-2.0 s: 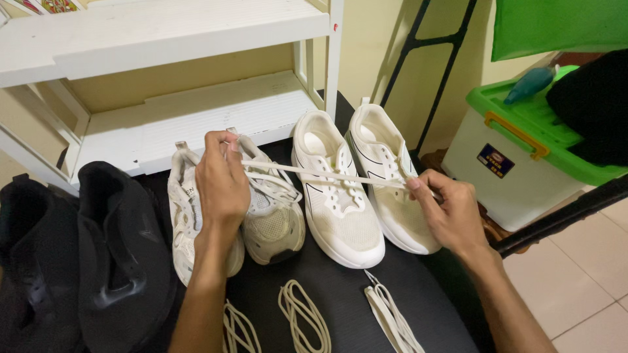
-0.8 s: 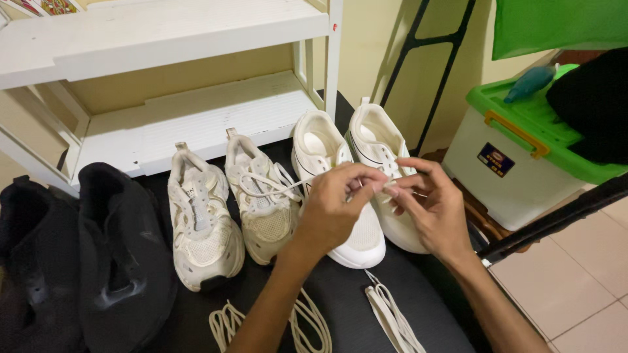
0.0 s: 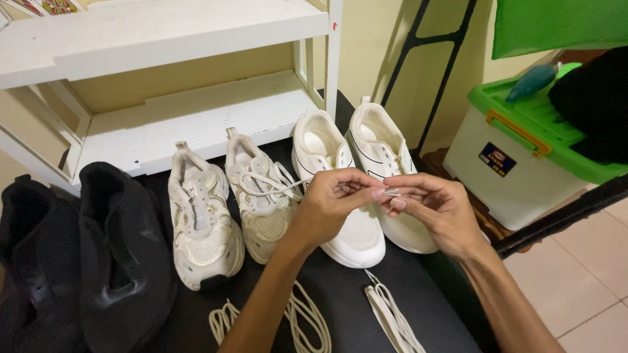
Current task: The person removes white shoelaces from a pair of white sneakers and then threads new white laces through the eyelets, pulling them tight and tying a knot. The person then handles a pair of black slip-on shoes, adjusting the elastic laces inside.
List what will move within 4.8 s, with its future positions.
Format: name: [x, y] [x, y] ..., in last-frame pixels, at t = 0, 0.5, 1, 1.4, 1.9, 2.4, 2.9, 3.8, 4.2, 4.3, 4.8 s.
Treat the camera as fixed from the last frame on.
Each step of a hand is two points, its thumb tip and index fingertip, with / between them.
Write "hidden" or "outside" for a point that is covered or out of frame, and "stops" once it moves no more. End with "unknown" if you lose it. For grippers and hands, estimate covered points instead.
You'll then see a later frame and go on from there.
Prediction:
flat white shoelace: [281, 187] [280, 187] [281, 187] [281, 188] [283, 190] [286, 194] [290, 197] [363, 166] [347, 158] [342, 160] [325, 164]
left hand: [379, 193]/[385, 189] [382, 194]/[388, 190] [383, 189]/[385, 187] [380, 183]/[381, 179] [382, 185]/[383, 183] [380, 189]/[377, 186] [375, 189]/[375, 197] [262, 150]/[264, 181] [187, 138]/[201, 159] [166, 139]/[180, 163] [115, 146]/[133, 160]
right hand: [396, 202]/[388, 183] [400, 195]/[392, 189] [407, 188]/[401, 182] [395, 184]/[385, 174] [407, 174]/[400, 173] [433, 162]/[427, 161] [441, 157]/[434, 157] [493, 160]/[485, 161] [507, 166]/[495, 164] [506, 167]/[495, 164] [506, 172]/[498, 167]

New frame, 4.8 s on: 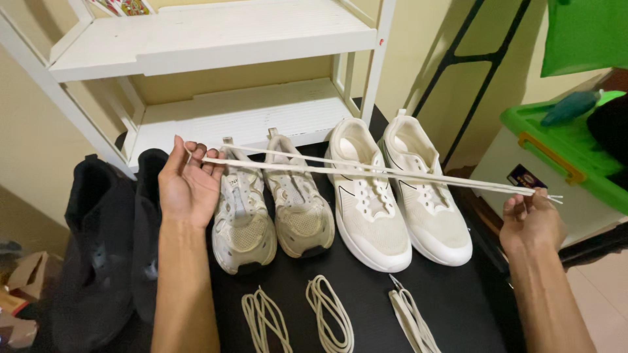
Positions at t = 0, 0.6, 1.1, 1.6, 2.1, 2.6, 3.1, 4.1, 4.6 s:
flat white shoelace: [361, 171] [363, 178] [366, 176] [359, 179] [343, 179] [340, 176] [340, 197] [359, 201] [372, 193]
left hand: [173, 139]/[187, 153] [195, 156]/[201, 170] [196, 161]/[198, 161] [188, 166]/[189, 163] [164, 170]/[161, 163] [154, 171]/[154, 171] [179, 164]/[183, 158] [376, 178]/[381, 177] [382, 174]/[387, 171]
right hand: [543, 193]/[535, 188] [540, 187]/[533, 186] [545, 179]/[540, 185] [534, 178]/[530, 181] [518, 175]/[512, 181] [520, 176]/[517, 183] [526, 170]/[524, 175] [388, 173]/[382, 172] [397, 177]/[391, 179]

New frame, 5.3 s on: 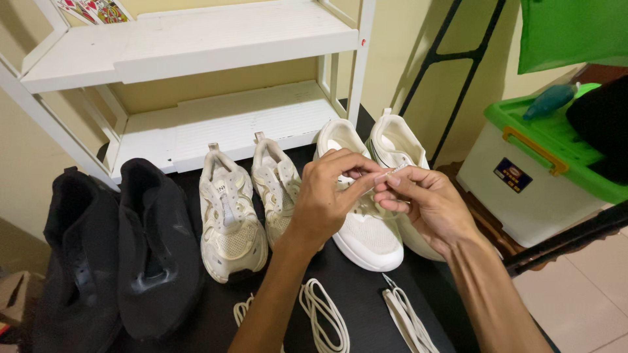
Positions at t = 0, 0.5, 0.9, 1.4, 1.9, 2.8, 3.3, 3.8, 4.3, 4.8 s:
flat white shoelace: [365, 196] [361, 197] [385, 180] [403, 173] [420, 158] [363, 152] [364, 158] [350, 161] [345, 159] [351, 191]
left hand: [378, 175]/[382, 170] [378, 178]/[378, 176] [369, 188]/[370, 181] [372, 237]/[361, 209] [348, 186]/[346, 189] [281, 150]/[283, 138] [290, 159]/[292, 154] [268, 163]/[269, 157] [261, 143]/[284, 144] [312, 146]/[314, 153]
right hand: [393, 176]/[382, 180] [384, 183]/[376, 182] [429, 164]/[419, 155] [462, 143]/[454, 138] [514, 138]/[507, 137] [454, 154]/[449, 160] [453, 158]/[449, 161] [439, 161]/[432, 164] [423, 165]/[417, 169] [401, 170]/[400, 176]

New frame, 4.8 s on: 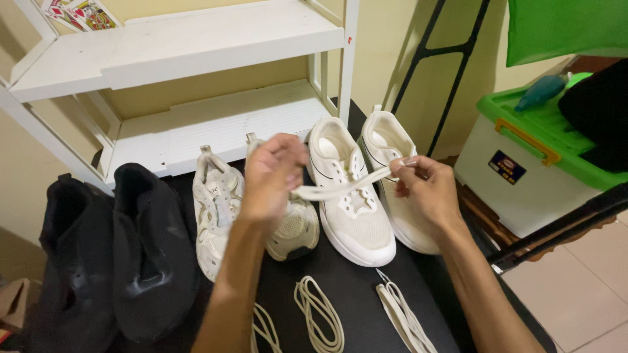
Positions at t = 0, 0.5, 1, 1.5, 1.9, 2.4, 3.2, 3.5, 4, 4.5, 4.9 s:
flat white shoelace: [343, 188] [367, 184] [365, 188] [359, 190] [361, 192] [372, 196] [420, 184] [456, 204] [498, 278] [500, 327] [499, 330]
left hand: [303, 145]/[306, 152] [363, 174]/[368, 180] [366, 177]/[369, 174] [364, 178]/[365, 176] [362, 181]/[361, 179] [377, 176]/[374, 158] [406, 189]/[416, 209] [436, 219]/[441, 208] [510, 320]/[496, 310] outside [481, 340]/[466, 320]
right hand: [394, 166]/[393, 172] [376, 181]/[369, 182] [374, 184]/[365, 183] [376, 180]/[363, 183] [371, 181]/[366, 187] [378, 181]/[372, 187] [434, 164]/[431, 172] [472, 177]/[468, 187] [487, 244]/[484, 249] [456, 287]/[468, 285] [458, 284]/[459, 263]

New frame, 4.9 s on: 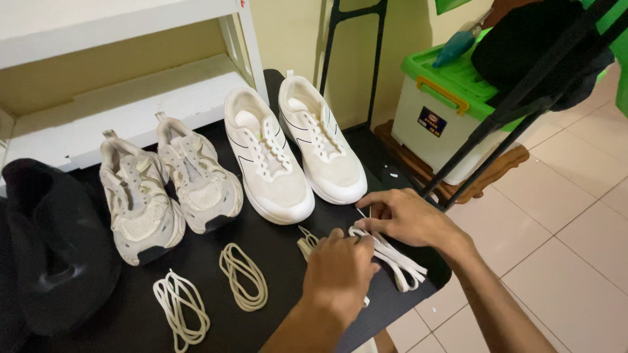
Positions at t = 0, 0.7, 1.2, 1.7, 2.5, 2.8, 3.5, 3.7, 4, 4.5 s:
flat white shoelace: [391, 257] [392, 246] [394, 242] [392, 241] [297, 304] [297, 304] [297, 304] [297, 304] hidden hidden
left hand: [378, 269]/[365, 255] [371, 232]/[381, 220] [370, 230]/[371, 223] [338, 211]/[354, 197] outside/[43, 352] outside outside outside outside outside
right hand: [358, 226]/[364, 208] [387, 263]/[396, 239] [404, 265]/[401, 242] [401, 256]/[409, 235] [193, 345]/[196, 314] outside/[99, 337] outside/[88, 346] outside/[110, 328] outside/[107, 338] outside

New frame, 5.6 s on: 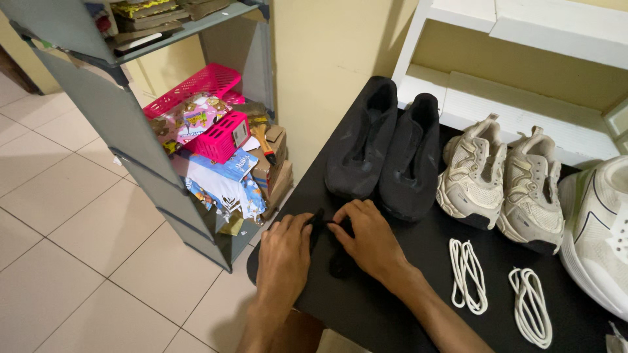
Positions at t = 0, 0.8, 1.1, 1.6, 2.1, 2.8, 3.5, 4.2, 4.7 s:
black shoelace: [316, 226] [316, 234] [315, 228] [313, 229] [317, 217] [352, 233] [373, 218] [409, 142] [403, 142]
left hand: [308, 226]/[310, 216] [304, 227]/[310, 216] [301, 225]/[302, 212] [302, 226]/[304, 215] [299, 208]/[291, 185] [347, 202]/[349, 210] [366, 192]/[366, 204] [359, 162]/[359, 172] [324, 154]/[325, 176]
right hand: [332, 227]/[339, 219] [329, 232]/[327, 211] [336, 227]/[339, 209] [327, 235]/[329, 227] [349, 206]/[355, 201] [361, 207]/[362, 201] [372, 198]/[364, 188] [478, 137]/[466, 133] [540, 121]/[530, 121]

